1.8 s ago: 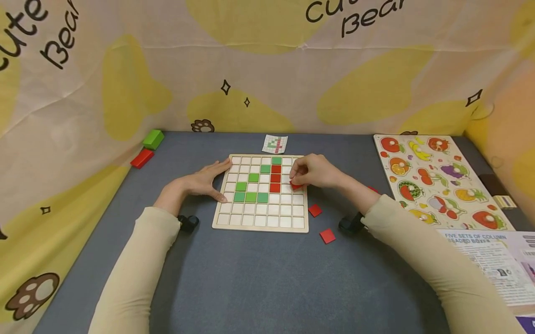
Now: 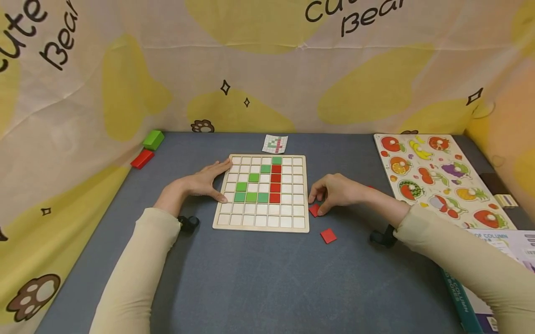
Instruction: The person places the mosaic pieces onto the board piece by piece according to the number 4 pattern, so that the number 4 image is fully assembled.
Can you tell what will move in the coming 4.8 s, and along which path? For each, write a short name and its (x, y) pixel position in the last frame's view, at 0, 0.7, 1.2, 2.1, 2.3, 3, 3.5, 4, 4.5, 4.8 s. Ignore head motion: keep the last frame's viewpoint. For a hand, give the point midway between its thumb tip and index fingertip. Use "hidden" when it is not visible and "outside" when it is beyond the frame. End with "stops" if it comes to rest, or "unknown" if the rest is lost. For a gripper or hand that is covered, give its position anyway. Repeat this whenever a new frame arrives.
red square mosaic tile: (315, 211) (311, 199) (277, 205) (274, 209) stops
red square mosaic tile: (329, 236) (329, 236) (329, 236) (329, 236) (329, 236) (328, 237) (299, 221) (273, 221) stops
right hand: (312, 210) (309, 203) (275, 205) (284, 210) (302, 221) (325, 239) (295, 222) (271, 217) (280, 211) (324, 180)

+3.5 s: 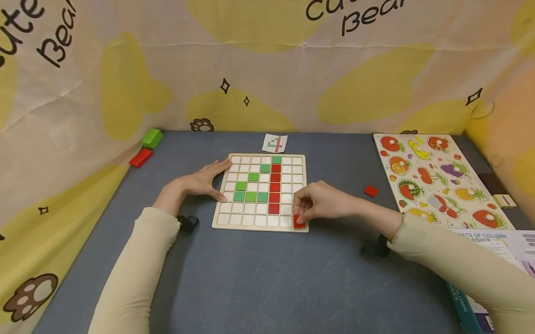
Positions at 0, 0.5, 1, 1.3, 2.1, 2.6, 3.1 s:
red square mosaic tile: (298, 221) (273, 220) stops
red square mosaic tile: (370, 191) (370, 191) (370, 191) (370, 191) (369, 190) (345, 180) (291, 191)
right hand: (295, 221) (271, 217) (279, 210) (324, 179) (368, 191) (345, 181) (288, 189)

